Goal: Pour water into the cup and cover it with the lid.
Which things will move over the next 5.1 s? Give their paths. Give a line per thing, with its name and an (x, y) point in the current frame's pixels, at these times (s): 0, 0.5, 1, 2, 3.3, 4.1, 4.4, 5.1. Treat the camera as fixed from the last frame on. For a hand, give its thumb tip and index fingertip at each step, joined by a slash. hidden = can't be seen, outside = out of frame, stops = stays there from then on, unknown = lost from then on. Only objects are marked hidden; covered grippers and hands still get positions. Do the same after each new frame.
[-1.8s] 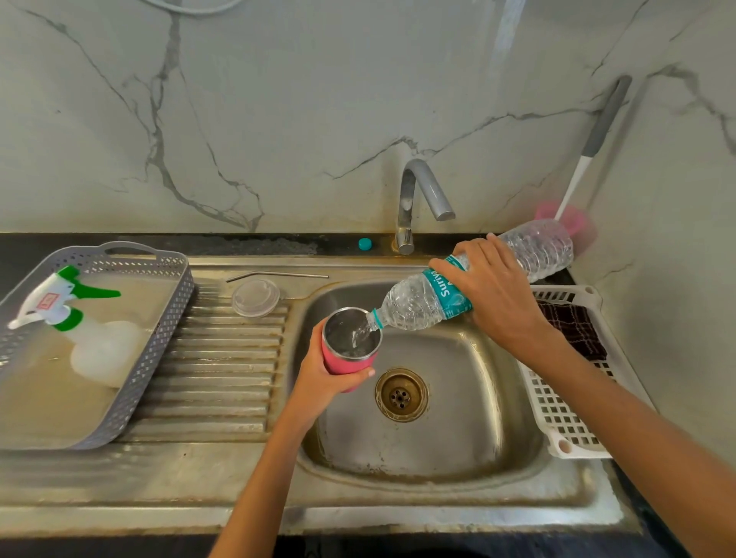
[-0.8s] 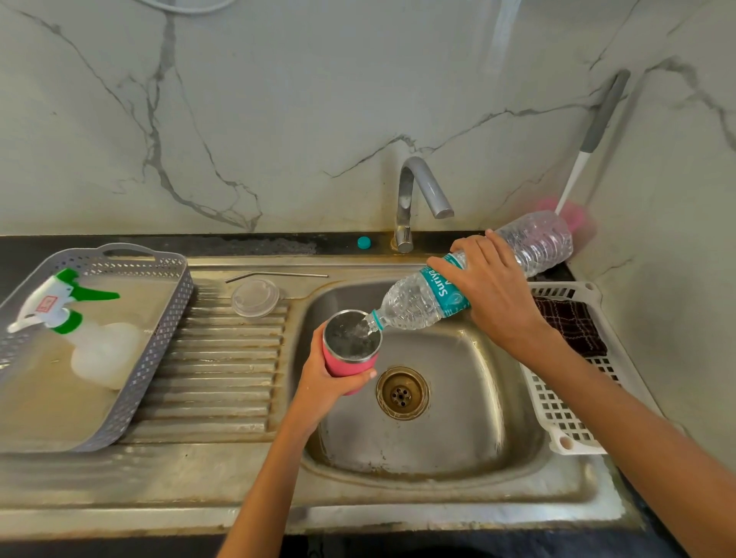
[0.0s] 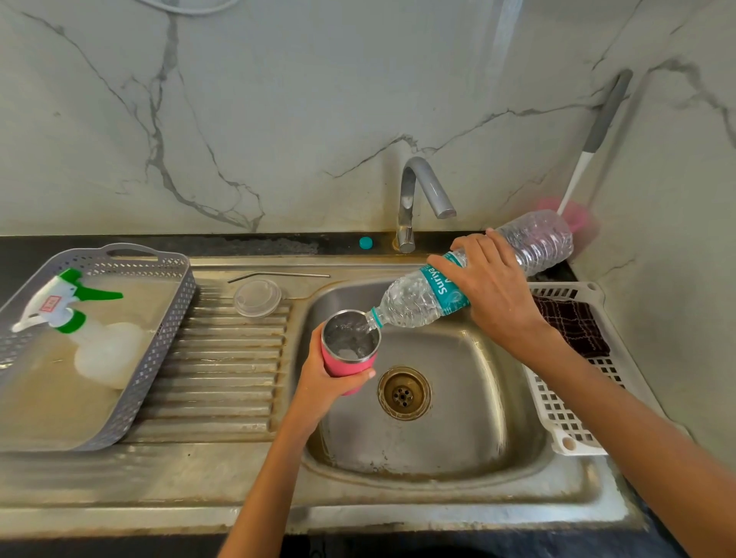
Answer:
pink steel tumbler: (350, 346) (345, 345) (309, 340) (222, 336) stops
clear water bottle with teal label: (469, 274) (465, 280) (421, 303) (360, 313) (333, 197) (333, 193) (334, 192) (344, 208)
teal bottle cap: (366, 243) (366, 243) (366, 243) (366, 243) hidden hidden (363, 237) (351, 139)
left hand: (374, 379)/(343, 324) (372, 378)/(340, 321) (344, 373)/(303, 317) (262, 353)/(205, 316) (307, 223)/(285, 211) (355, 200)/(321, 173) (356, 200)/(322, 174) (362, 220)/(336, 185)
right hand: (470, 314)/(439, 257) (461, 318)/(439, 259) (411, 329)/(410, 267) (340, 337)/(359, 289) (308, 210)/(339, 180) (365, 237)/(357, 230) (366, 238)/(359, 230) (357, 139)/(339, 123)

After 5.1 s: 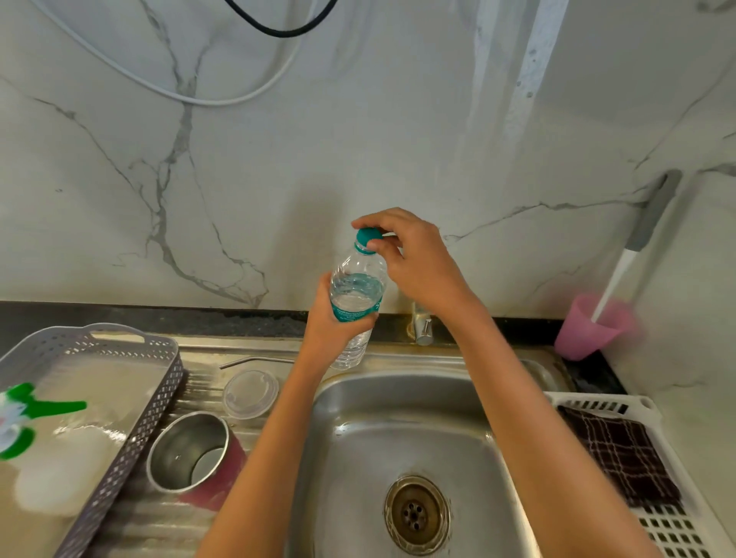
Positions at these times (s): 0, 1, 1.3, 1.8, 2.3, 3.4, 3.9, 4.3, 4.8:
pink steel tumbler: (198, 460) (198, 460) (198, 460) (198, 460) (198, 460) (196, 462) (209, 458) (309, 474) (408, 503)
clear water bottle with teal label: (357, 301) (358, 298) (340, 282) (347, 270) stops
teal bottle cap: (369, 238) (376, 226) (335, 212) (343, 207) (352, 211) stops
clear round plastic lid: (251, 394) (251, 394) (251, 394) (251, 394) (251, 394) (246, 391) (265, 391) (367, 412) (436, 463)
left hand: (376, 317)/(349, 276) (381, 306)/(353, 267) (367, 287)/(332, 254) (368, 275)/(340, 247) (345, 335)/(315, 323) (257, 470)/(165, 451) (260, 470)/(196, 445) (353, 501)/(296, 449) (450, 523)/(397, 443)
right hand: (376, 238)/(357, 220) (361, 216)/(372, 214) (388, 249)/(383, 227) (347, 304)/(359, 269) (359, 335)/(376, 310) (240, 421)/(255, 356) (251, 423)/(273, 365) (345, 460)/(358, 368) (431, 523)/(411, 412)

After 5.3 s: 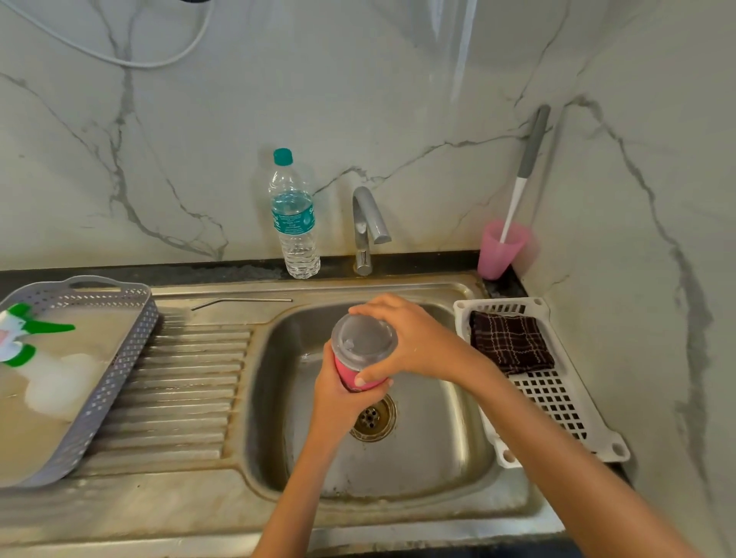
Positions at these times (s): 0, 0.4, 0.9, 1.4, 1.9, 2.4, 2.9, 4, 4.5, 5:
pink steel tumbler: (357, 368) (359, 356) (365, 351) (360, 351) (353, 349) (335, 349) (307, 343) (248, 330) (272, 340) (332, 352)
clear round plastic lid: (363, 338) (365, 322) (365, 312) (356, 306) (353, 307) (340, 307) (305, 318) (240, 306) (267, 315) (332, 326)
bent metal straw: (241, 300) (241, 300) (241, 300) (241, 300) (241, 300) (241, 300) (241, 300) (242, 298) (336, 314) (381, 274)
left hand: (391, 383)/(356, 330) (391, 375)/(357, 318) (394, 363)/(358, 311) (387, 362)/(354, 315) (384, 361)/(343, 306) (373, 361)/(336, 310) (344, 359)/(292, 314) (287, 338)/(235, 311) (308, 352)/(260, 316) (363, 365)/(320, 330)
right hand: (353, 378)/(347, 306) (347, 360)/(357, 292) (341, 346)/(367, 281) (333, 335)/(353, 280) (346, 350)/(344, 282) (317, 340)/(344, 280) (330, 284)/(319, 287) (254, 294)/(253, 297) (340, 325)/(336, 319) (376, 288)/(370, 276)

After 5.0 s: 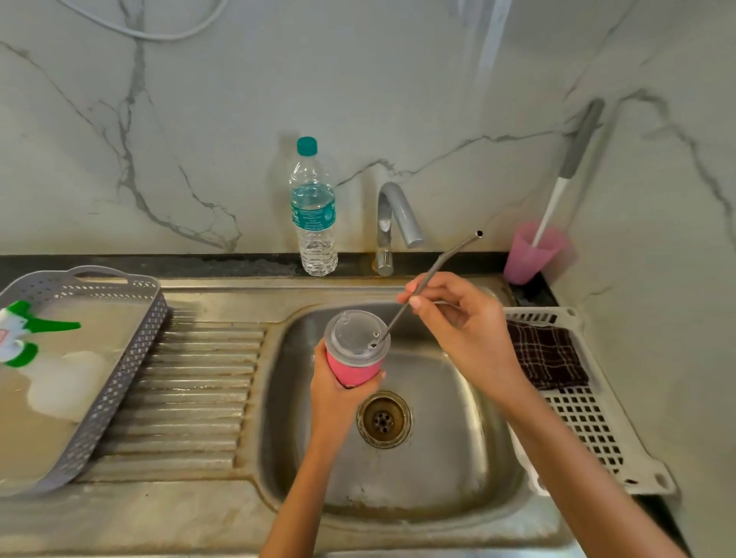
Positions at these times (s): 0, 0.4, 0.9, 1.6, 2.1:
pink steel tumbler: (355, 362) (364, 361) (365, 360) (349, 357) (267, 289)
clear round plastic lid: (358, 336) (366, 335) (365, 333) (344, 326) (261, 267)
bent metal straw: (421, 286) (423, 289) (395, 315) (361, 328) (265, 276)
left hand: (387, 377)/(341, 336) (395, 376)/(350, 334) (396, 373)/(353, 331) (380, 369)/(331, 322) (290, 308)/(251, 266)
right hand: (415, 301)/(409, 288) (416, 304)/(410, 290) (390, 331)/(382, 321) (360, 405)/(363, 336) (261, 324)/(281, 274)

